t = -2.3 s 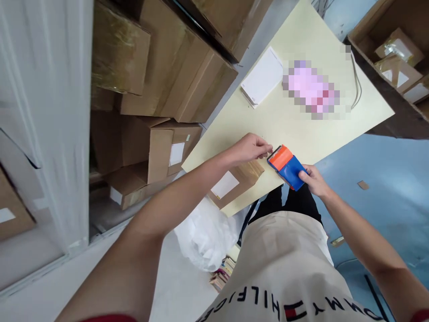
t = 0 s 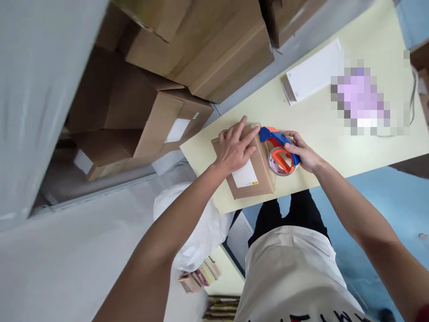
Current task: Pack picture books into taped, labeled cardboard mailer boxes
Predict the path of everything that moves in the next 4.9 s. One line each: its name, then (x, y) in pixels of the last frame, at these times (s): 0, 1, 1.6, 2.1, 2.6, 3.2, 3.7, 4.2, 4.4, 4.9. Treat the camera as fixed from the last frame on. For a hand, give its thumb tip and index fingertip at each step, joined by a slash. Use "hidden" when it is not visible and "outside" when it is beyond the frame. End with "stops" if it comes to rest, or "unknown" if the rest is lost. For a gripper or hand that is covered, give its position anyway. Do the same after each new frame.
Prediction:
blue and orange tape dispenser: (280, 150) (286, 166) (293, 197) (270, 145) (287, 196) (277, 148) (302, 186) (291, 190) (293, 190) (242, 217)
small cardboard mailer box: (244, 163) (239, 164) (235, 161) (237, 156) (238, 155) (237, 163) (237, 165) (233, 166) (231, 169) (231, 169)
left hand: (256, 145)/(255, 125) (238, 150)/(218, 128) (253, 149)/(243, 123) (244, 154)/(221, 126) (248, 150)/(230, 120) (249, 167)/(227, 141) (257, 161)/(237, 134) (246, 157)/(224, 130) (226, 172)/(205, 146) (261, 254)/(247, 198)
right hand: (283, 142)/(280, 133) (291, 176)/(285, 149) (301, 205)/(290, 178) (275, 153)/(268, 130) (294, 203)/(285, 177) (285, 153)/(273, 132) (312, 186)/(292, 168) (305, 196)/(282, 176) (318, 194)/(289, 164) (275, 228)/(253, 215)

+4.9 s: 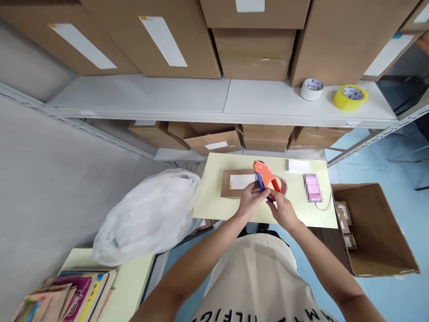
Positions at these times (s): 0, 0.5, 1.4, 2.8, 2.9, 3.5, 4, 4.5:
blue and orange tape dispenser: (268, 180) (260, 148) (282, 98) stops
small cardboard mailer box: (239, 183) (239, 183) (239, 183) (250, 189) (249, 190) (254, 191) (249, 192) (249, 192)
left hand: (271, 189)/(265, 182) (254, 149)/(252, 148) (262, 110)/(263, 109) (236, 190)/(231, 195) (236, 190)/(230, 189) (238, 189)/(238, 180) (270, 174)/(269, 169) (282, 168)/(279, 167)
right hand: (268, 200)/(264, 189) (268, 174)/(278, 156) (290, 123)/(297, 111) (269, 189)/(269, 194) (268, 189)/(271, 187) (270, 186)/(272, 185) (293, 168)/(301, 165) (284, 170)/(291, 166)

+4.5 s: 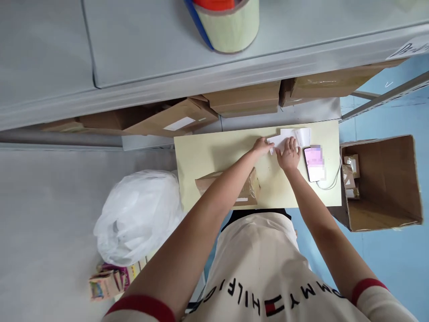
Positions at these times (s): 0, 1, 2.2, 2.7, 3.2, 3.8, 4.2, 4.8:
white adhesive shipping label: (280, 141) (273, 142) (254, 141) (260, 161) (205, 209) (154, 264) (143, 273) (153, 236)
left hand: (274, 145)/(270, 143) (267, 136)/(270, 128) (261, 122)/(260, 127) (253, 159)/(252, 150) (199, 231)/(209, 212) (116, 308)/(156, 268) (127, 293)/(153, 271) (158, 253)/(164, 254)
right hand: (276, 147)/(286, 138) (278, 140)/(279, 142) (301, 136)/(294, 127) (269, 157)/(274, 139) (211, 222)/(206, 212) (170, 263)/(166, 253) (143, 282)/(149, 268) (160, 257)/(169, 244)

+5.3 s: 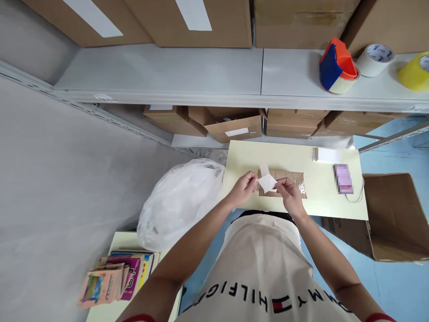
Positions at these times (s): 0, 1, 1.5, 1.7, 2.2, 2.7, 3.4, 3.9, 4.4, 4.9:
white adhesive shipping label: (267, 181) (287, 178) (283, 186) (282, 185) (294, 169) (285, 175) (280, 182) (285, 194) (281, 186) (281, 186)
white label backing paper: (263, 170) (265, 167) (264, 177) (261, 180) (237, 151) (237, 116) hidden hidden hidden hidden
left hand: (260, 179)/(256, 184) (267, 170)/(270, 158) (268, 187)/(267, 179) (269, 186)/(265, 182) (239, 156)/(237, 159) unknown
right hand: (275, 182)/(275, 187) (304, 176)/(303, 184) (297, 180)/(297, 189) (295, 178)/(296, 188) (307, 170)/(306, 177) (296, 175)/(296, 183) (286, 193)/(284, 185) (299, 193)/(297, 195) (292, 186)/(291, 188) (292, 187)/(290, 187)

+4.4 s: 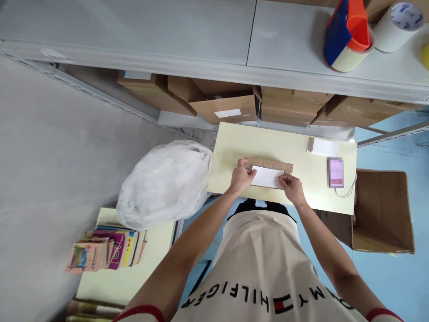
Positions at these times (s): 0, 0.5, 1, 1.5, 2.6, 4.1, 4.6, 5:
small cardboard mailer box: (268, 172) (268, 173) (269, 173) (268, 174) (266, 176) outside (402, 249) hidden
white adhesive shipping label: (267, 177) (268, 177) (268, 177) (266, 178) (266, 179) (425, 249) (408, 251) hidden
left hand: (254, 171)/(249, 162) (254, 170)/(248, 160) (255, 173)/(249, 161) (255, 198)/(263, 180) (253, 183)/(249, 161) (410, 239)/(404, 219) (313, 216)/(306, 205) (241, 237)/(239, 231)
right hand: (278, 178)/(278, 180) (278, 180)/(277, 179) (277, 182)/(277, 175) (267, 196)/(272, 177) (282, 188)/(294, 176) (395, 256)/(412, 261) (333, 220)/(336, 203) (263, 231)/(259, 213)

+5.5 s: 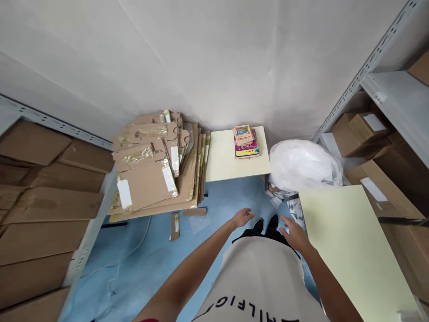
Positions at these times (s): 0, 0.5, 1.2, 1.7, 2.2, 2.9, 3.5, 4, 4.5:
peach picture book with landscape cover: (243, 134) (243, 134) (244, 140) (247, 143) (246, 143) (249, 152) (282, 180) (330, 231) (352, 253)
left hand: (257, 215)/(253, 213) (249, 186)/(244, 186) (237, 142)/(234, 140) (239, 145)/(236, 139) (235, 145)/(234, 144) (231, 148)/(227, 149) (270, 170)/(267, 174) (325, 228)/(317, 228) (351, 248)/(340, 242)
right hand: (282, 229)/(278, 218) (273, 197)/(268, 191) (251, 150)/(257, 147) (248, 145)/(252, 141) (247, 146)/(253, 145) (249, 148)/(254, 148) (292, 167)/(291, 165) (372, 241)/(363, 234) (409, 283)/(394, 274)

